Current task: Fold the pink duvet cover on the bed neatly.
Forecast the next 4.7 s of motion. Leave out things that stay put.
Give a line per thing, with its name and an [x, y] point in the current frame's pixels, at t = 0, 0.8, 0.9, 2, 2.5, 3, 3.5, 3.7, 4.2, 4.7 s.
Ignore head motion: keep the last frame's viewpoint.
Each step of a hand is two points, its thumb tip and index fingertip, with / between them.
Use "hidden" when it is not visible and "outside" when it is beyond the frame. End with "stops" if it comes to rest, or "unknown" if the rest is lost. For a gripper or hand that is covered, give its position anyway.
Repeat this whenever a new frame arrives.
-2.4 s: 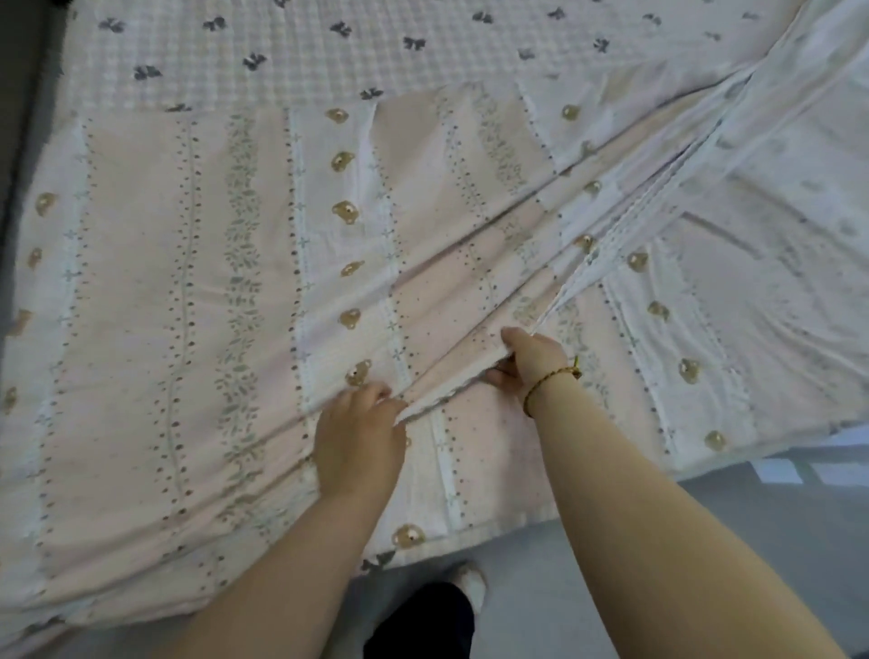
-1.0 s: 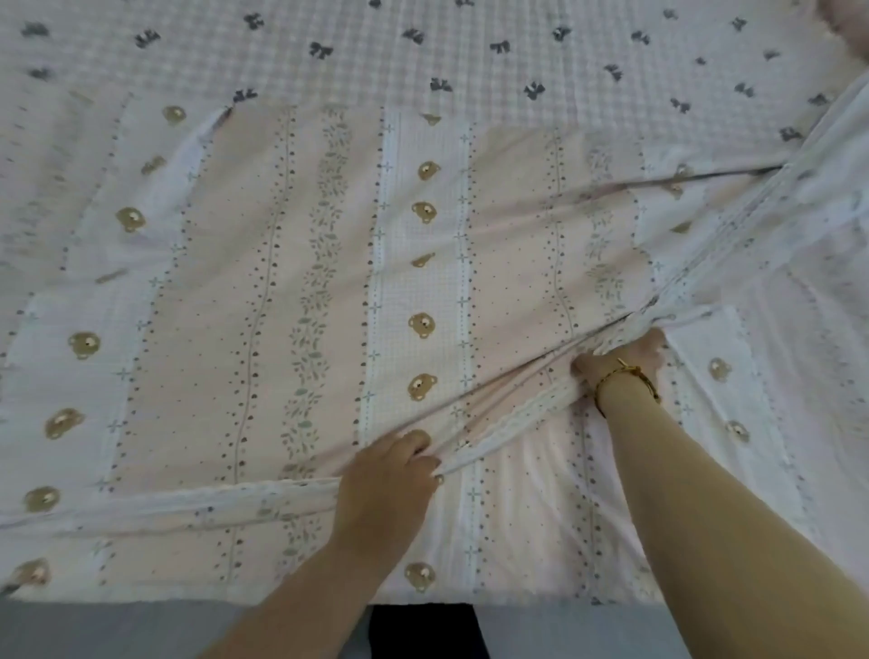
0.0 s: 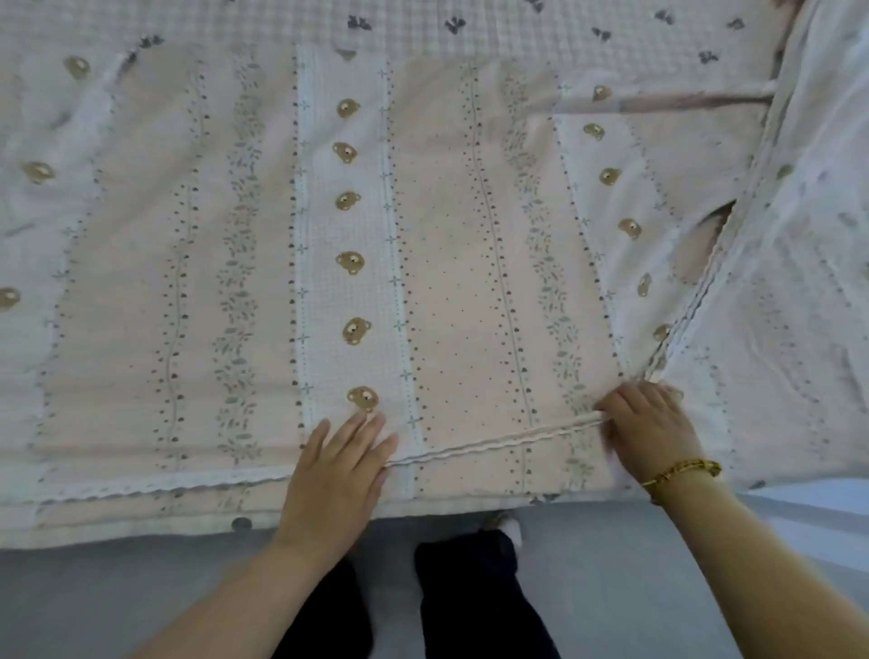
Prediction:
pink striped duvet cover with bear print: [394, 279] [591, 279] [580, 281] outside [809, 281] outside outside outside outside outside
left hand: [388, 446]/[388, 432] [635, 427]/[611, 420] [626, 435]/[598, 421] outside/[829, 388] outside outside outside outside outside outside
right hand: [612, 431]/[609, 424] [812, 378]/[794, 389] [788, 406]/[779, 399] outside outside outside outside outside outside outside

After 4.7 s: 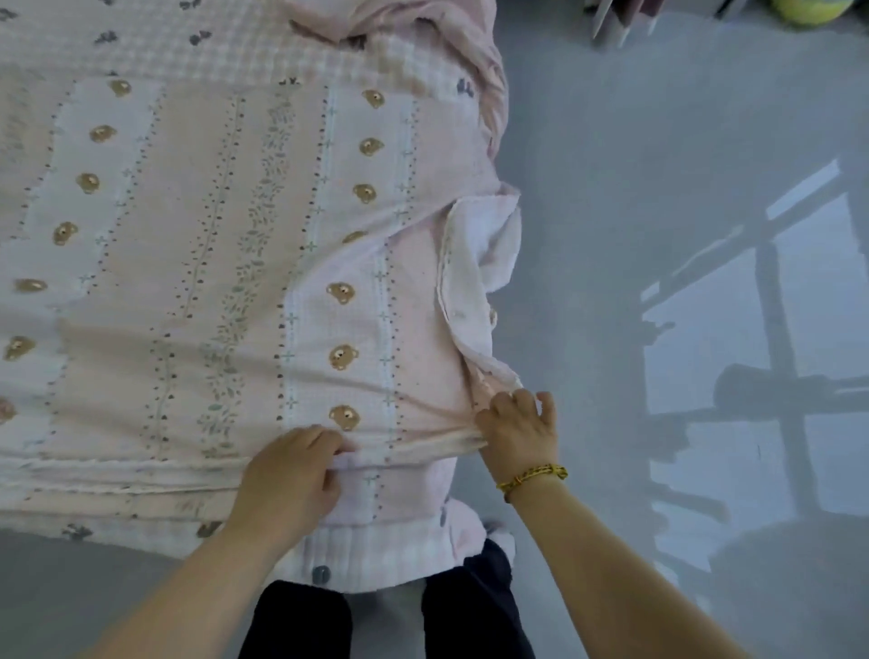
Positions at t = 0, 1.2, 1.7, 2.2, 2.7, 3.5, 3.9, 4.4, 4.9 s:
pink striped duvet cover with bear print: [204, 292] [302, 297] [307, 292] [366, 303] [367, 316] [388, 281] [292, 232] [321, 209] [414, 286]
left hand: [325, 509]/[345, 467] [451, 543]/[434, 548] [393, 548]/[410, 524] [446, 508]/[455, 463] [505, 449]/[514, 428] [600, 465]/[620, 409] [604, 434]/[627, 396] [588, 437]/[625, 432] [640, 434]/[633, 418]
right hand: [502, 455]/[490, 454] [446, 478]/[452, 485] [503, 511]/[498, 509] [594, 498]/[589, 499] [559, 382]/[525, 383] [632, 376]/[608, 360] [635, 284]/[598, 312] [612, 318]/[603, 311] [669, 377]/[677, 382]

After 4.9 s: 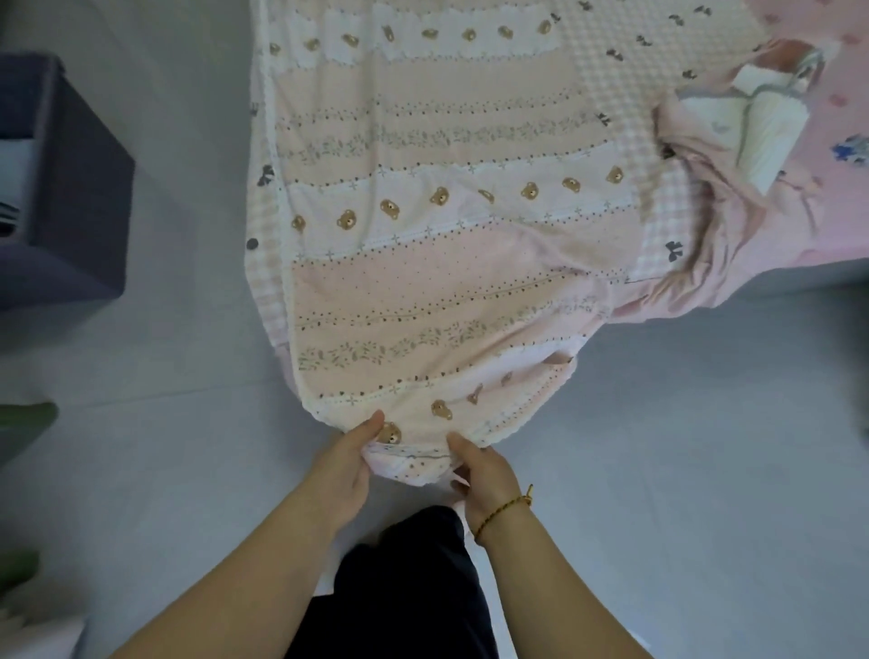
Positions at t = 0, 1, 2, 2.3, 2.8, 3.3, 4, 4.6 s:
pink striped duvet cover with bear print: [428, 183] [441, 291] [487, 287] [504, 246] [533, 226] [521, 206] outside outside
left hand: [385, 411]/[397, 404] [371, 451]/[376, 448] [357, 469]/[352, 463] [370, 461]/[364, 456] [353, 475]/[363, 494] [331, 471]/[352, 489] [301, 275]/[380, 281] [430, 314]/[439, 358]
right hand: [442, 434]/[440, 440] [550, 342]/[561, 333] [686, 412]/[670, 398] [682, 449]/[686, 460] [775, 436]/[779, 431] [774, 443]/[777, 442] outside outside

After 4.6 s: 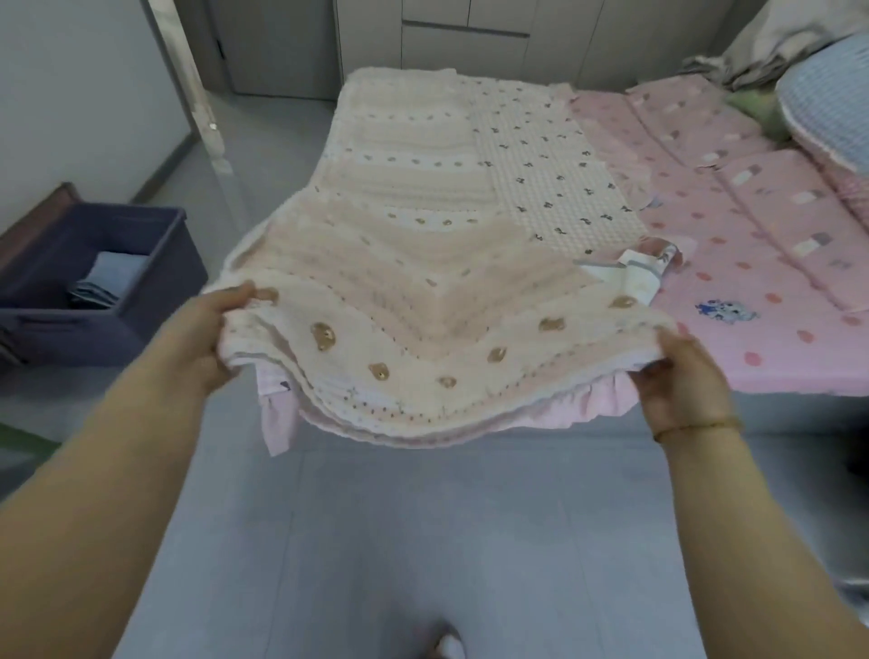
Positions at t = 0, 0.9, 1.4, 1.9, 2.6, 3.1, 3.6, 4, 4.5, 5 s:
pink striped duvet cover with bear print: [414, 245] [419, 252] [406, 219] [401, 245] [402, 249] [399, 256] [399, 256] [399, 256] [388, 254] [403, 268]
left hand: [283, 278]/[285, 294] [277, 354]/[281, 361] [305, 256]/[310, 258] [325, 251]/[302, 241] [337, 238]/[325, 249] [370, 231]/[363, 229] [392, 247]/[376, 239] [392, 244]/[380, 240] [367, 253]/[366, 250] [385, 248]/[383, 249]
right hand: [645, 335]/[640, 321] [642, 382]/[640, 379] [563, 254]/[561, 251] [497, 262]/[514, 258] [488, 220]/[494, 241] [493, 235]/[501, 234] [462, 251]/[472, 248] [462, 260]/[475, 251] [392, 285]/[418, 291] [380, 314]/[406, 329]

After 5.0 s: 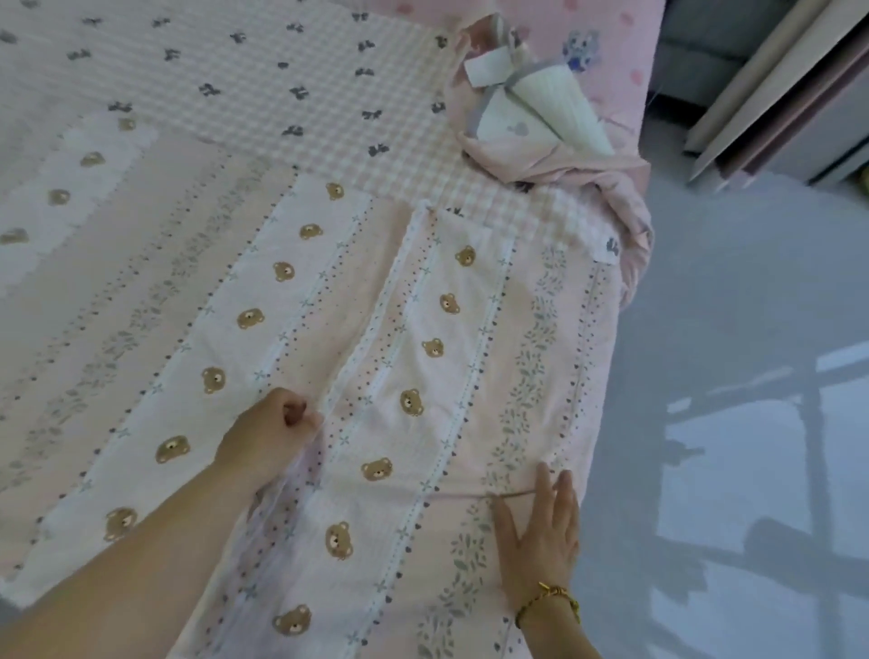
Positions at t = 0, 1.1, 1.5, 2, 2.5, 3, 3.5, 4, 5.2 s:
pink striped duvet cover with bear print: [299, 367] [412, 346] [422, 364] [306, 368] [229, 323] [258, 351] [268, 346] [260, 339] [251, 345]
left hand: [320, 403]/[310, 404] [626, 470]/[599, 374] [570, 437]/[597, 415] [428, 286]/[441, 258] [173, 211]/[201, 163] [234, 165]/[240, 172] [244, 132]/[252, 140] [194, 209]/[208, 211] [113, 338]/[128, 290]
right hand: [499, 488]/[545, 452] [509, 622]/[541, 603] [527, 634]/[547, 578] [232, 471]/[256, 409] [8, 360]/[51, 326] [181, 319]/[268, 300] [242, 311]/[302, 300] [286, 334]/[333, 318] [90, 422]/[185, 395]

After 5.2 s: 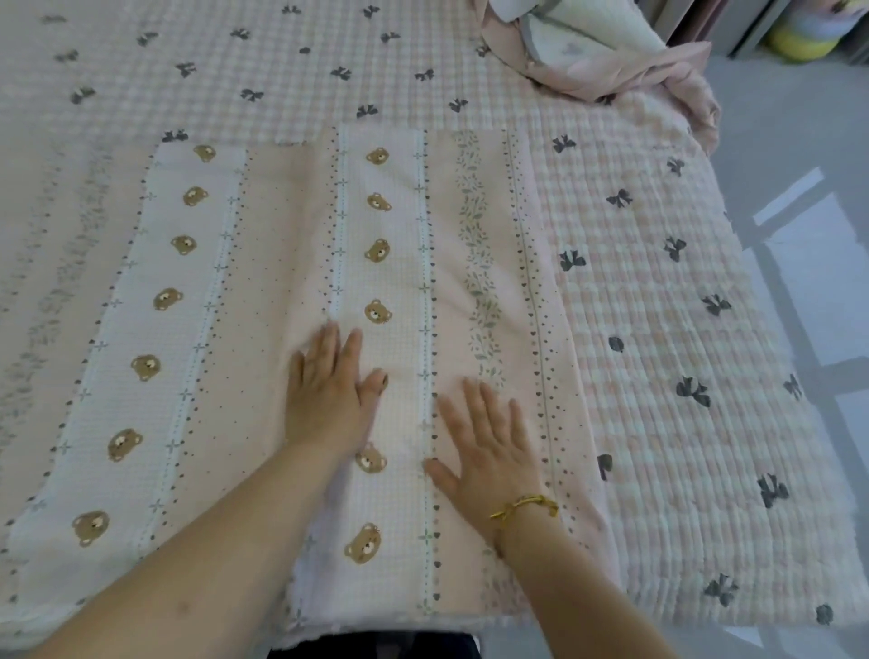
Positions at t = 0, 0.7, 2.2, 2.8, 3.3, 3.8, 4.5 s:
pink striped duvet cover with bear print: [339, 374] [339, 374] [318, 317] [181, 341] [155, 332] [154, 330] [90, 306]
left hand: [376, 356]/[351, 312] [338, 232]/[325, 210] [473, 230]/[496, 194] [104, 228]/[124, 156] [92, 173]/[86, 132] [67, 229]/[43, 194] [22, 321]/[15, 298]
right hand: [431, 428]/[456, 382] [445, 194]/[470, 164] [465, 372]/[475, 301] [24, 378]/[43, 310] outside [104, 296]/[187, 266] [35, 174]/[106, 171]

